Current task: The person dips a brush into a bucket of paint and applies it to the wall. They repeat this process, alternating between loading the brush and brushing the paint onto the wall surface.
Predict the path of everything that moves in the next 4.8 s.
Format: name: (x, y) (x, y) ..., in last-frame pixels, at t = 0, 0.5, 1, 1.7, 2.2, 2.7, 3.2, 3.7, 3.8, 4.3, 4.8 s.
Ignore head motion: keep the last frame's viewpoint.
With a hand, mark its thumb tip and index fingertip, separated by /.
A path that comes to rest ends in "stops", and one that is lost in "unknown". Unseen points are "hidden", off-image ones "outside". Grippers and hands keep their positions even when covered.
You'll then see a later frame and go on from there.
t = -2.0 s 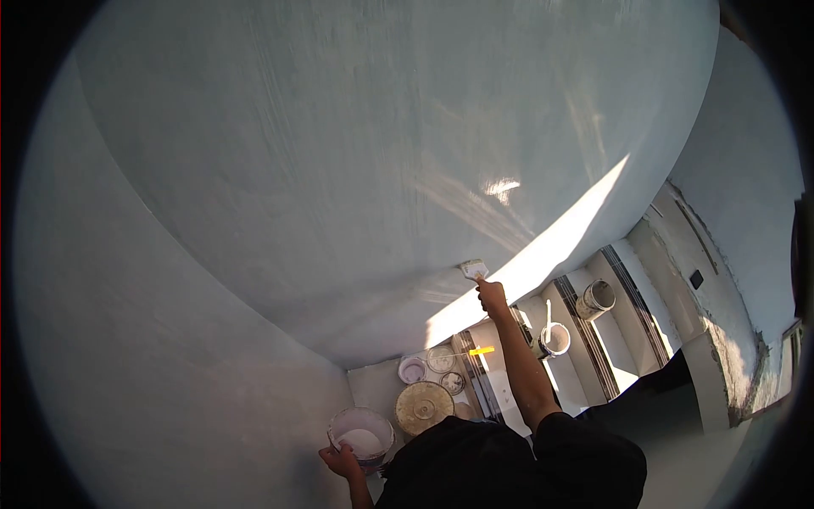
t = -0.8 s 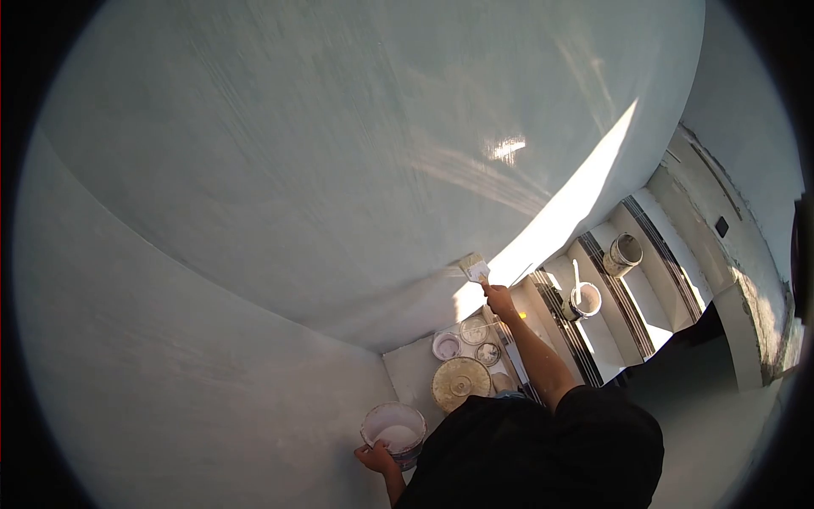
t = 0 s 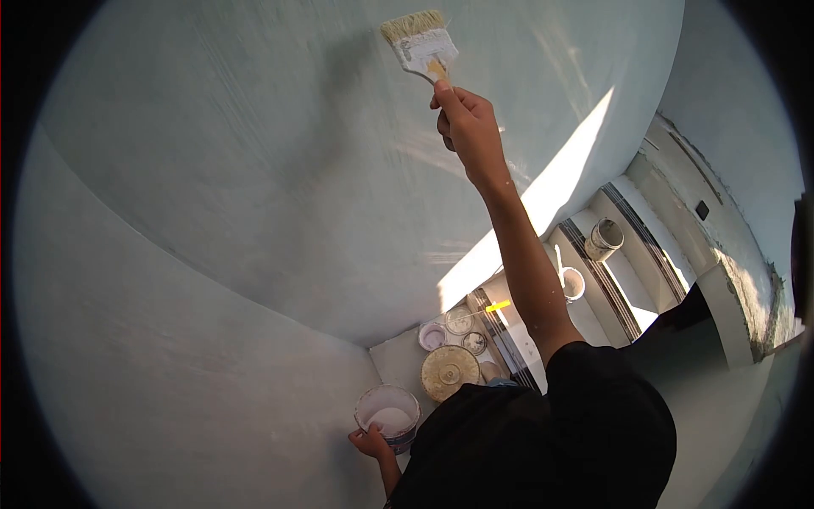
wide white paintbrush with wooden handle: (425, 53) (443, 255) (432, 347) (443, 340) (449, 335) (484, 318) (478, 309) (474, 326) (460, 329) (419, 323) (418, 231)
blue paint bucket with red handle: (388, 417) (384, 426) (389, 381) (437, 362) (464, 344) (485, 334) (473, 331) (447, 329) (440, 329) (412, 337) (397, 354)
left hand: (374, 427)/(362, 431) (373, 436)/(360, 442) (382, 397)/(364, 396) (431, 372)/(413, 368) (452, 357)/(433, 355) (470, 348)/(451, 348) (458, 349)/(441, 351) (430, 339)/(415, 338) (422, 340)/(406, 338) (398, 346)/(381, 344) (383, 365)/(367, 367)
right hand: (440, 89)/(438, 117) (449, 263)/(452, 279) (454, 344)/(461, 347) (443, 353)/(446, 347) (452, 334)/(460, 335) (486, 316)/(491, 316) (491, 300)/(489, 308) (480, 326)/(494, 325) (472, 325)/(480, 324) (434, 325)/(441, 324) (428, 245)/(427, 251)

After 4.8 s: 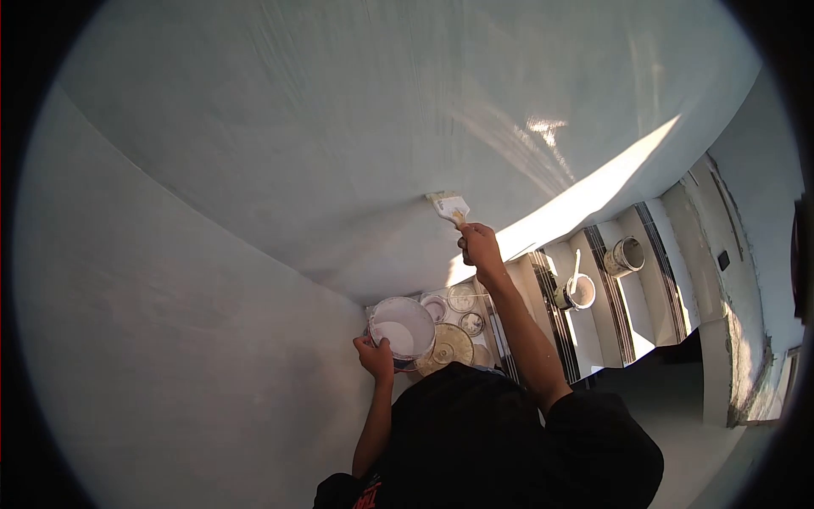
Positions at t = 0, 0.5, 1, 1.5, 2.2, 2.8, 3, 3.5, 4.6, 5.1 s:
wide white paintbrush with wooden handle: (453, 210) (452, 254) (445, 198) (463, 222) (473, 169) (480, 234) (481, 214) (525, 70) (436, 214) (407, 29)
blue paint bucket with red handle: (399, 331) (377, 366) (377, 373) (378, 374) (379, 373) (379, 378) (378, 377) (389, 366) (381, 370) (387, 365)
left hand: (383, 340)/(366, 339) (362, 376)/(349, 379) (366, 381)/(355, 390) (371, 388)/(359, 391) (371, 387)/(359, 390) (370, 390)/(358, 394) (372, 390)/(360, 394) (381, 378)/(369, 382) (370, 382)/(358, 384) (375, 377)/(363, 379)
right hand: (460, 227)/(457, 233) (458, 263)/(457, 269) (452, 211)/(449, 217) (476, 243)/(472, 244) (483, 190)/(479, 193) (486, 246)/(482, 250) (486, 224)/(481, 232) (540, 114)/(524, 111) (437, 225)/(439, 231) (435, 60)/(430, 77)

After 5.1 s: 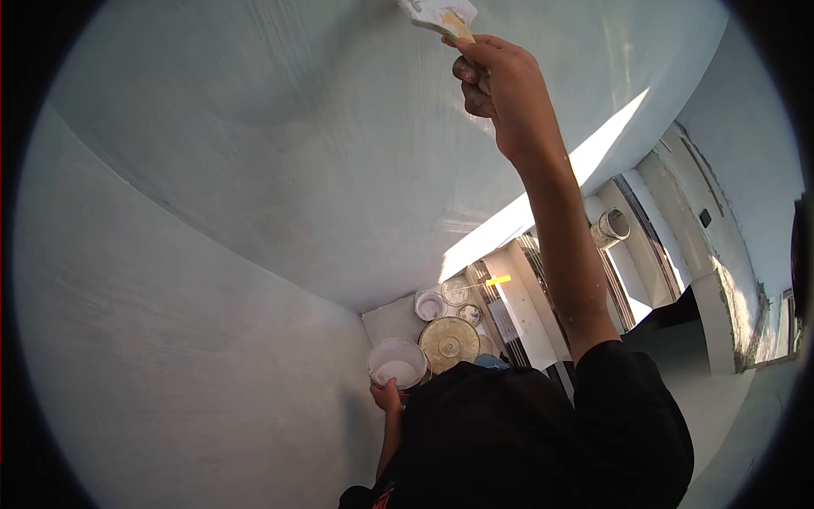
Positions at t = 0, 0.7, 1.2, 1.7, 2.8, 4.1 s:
wide white paintbrush with wooden handle: (441, 13) (447, 226) (471, 137) hidden (446, 166) (409, 140)
right hand: (467, 41)/(461, 55) (455, 237)/(451, 249) (488, 145)/(478, 157) outside (457, 178)/(451, 192) (448, 179)/(435, 201)

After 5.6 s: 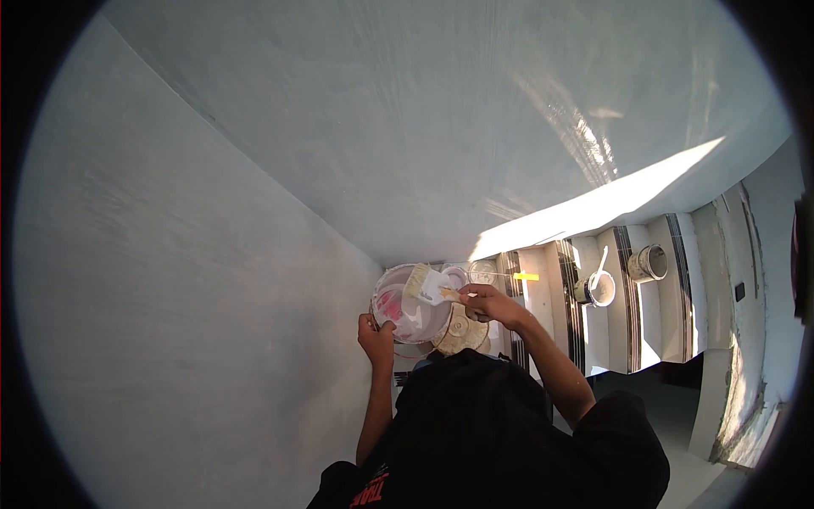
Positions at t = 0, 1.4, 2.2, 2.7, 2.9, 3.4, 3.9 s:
wide white paintbrush with wooden handle: (434, 288) (457, 202) (449, 212) (442, 132) (427, 148) (386, 303) (386, 309)
blue paint bucket with red handle: (410, 305) (372, 321) (373, 324) (377, 323) (373, 321) (381, 317) (406, 323)
left hand: (390, 325)/(377, 323) (355, 335)/(343, 336) (361, 337)/(348, 338) (364, 330)/(351, 334) (363, 322)/(349, 331) (360, 331)/(347, 339) (383, 342)/(373, 348)
right hand: (462, 299)/(458, 306) (456, 213)/(452, 219) (454, 223)/(452, 228) (447, 159)/(440, 156) (453, 185)/(445, 186) (398, 317)/(402, 311) (394, 333)/(398, 322)

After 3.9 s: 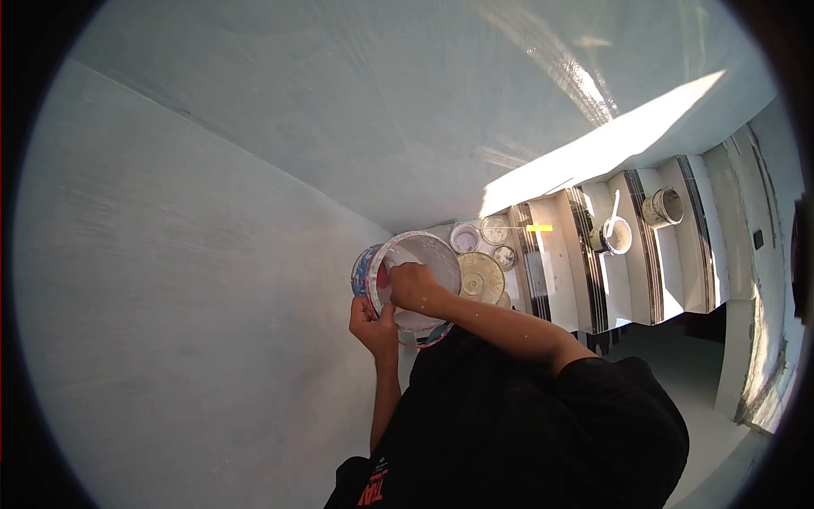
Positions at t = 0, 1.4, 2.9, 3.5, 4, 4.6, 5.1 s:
wide white paintbrush with wooden handle: (388, 271) (442, 154) (428, 155) (466, 173) (450, 92) (511, 189) (517, 255)
blue paint bucket with red handle: (407, 282) (372, 287) (374, 290) (375, 292) (388, 290) (412, 284) (498, 264)
left hand: (386, 305)/(375, 312) (356, 309)/(347, 316) (355, 308)/(346, 314) (359, 309)/(350, 316) (367, 306)/(358, 313) (399, 292)/(387, 294) (476, 265)/(456, 263)
right hand: (398, 295)/(402, 283) (443, 171)/(441, 177) (425, 167)/(424, 170) (470, 185)/(468, 191) (454, 109)/(450, 115) (523, 217)/(520, 215) (530, 260)/(527, 254)

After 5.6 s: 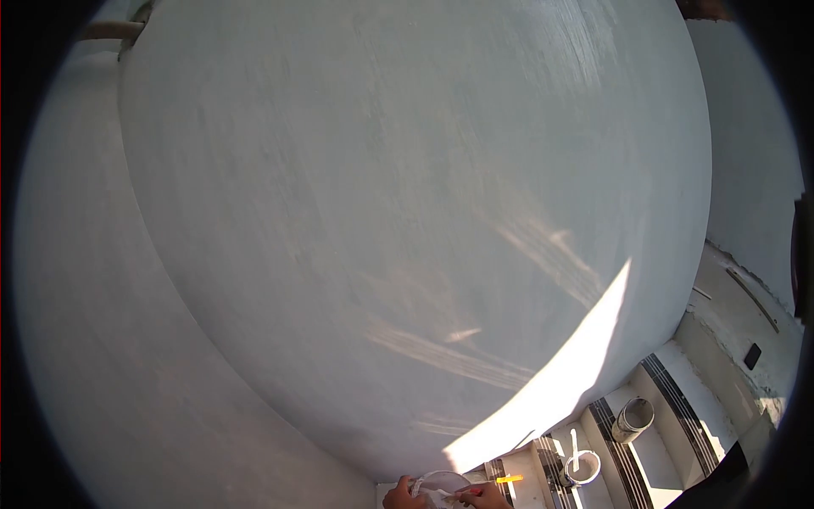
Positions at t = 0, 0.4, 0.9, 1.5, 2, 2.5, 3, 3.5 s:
wide white paintbrush with wooden handle: (450, 499) (462, 490) (453, 472) (436, 469) (430, 471) (435, 473) (437, 454) (428, 271)
blue paint bucket with red handle: (440, 491) (449, 481) (439, 473) (428, 480) (427, 486) (437, 483) (431, 474) (413, 376)
left hand: (423, 493)/(409, 479) (428, 479)/(411, 466) (414, 469)/(399, 450) (408, 469)/(395, 450) (404, 491)/(385, 474) (412, 496)/(391, 482) (397, 480)/(378, 464) (356, 363)/(347, 348)
right hand: (461, 494)/(459, 492) (459, 482)/(465, 478) (460, 469)/(466, 462) (447, 463)/(450, 460) (440, 473)/(442, 468) (435, 477)/(438, 472) (459, 441)/(456, 440) (443, 226)/(438, 231)

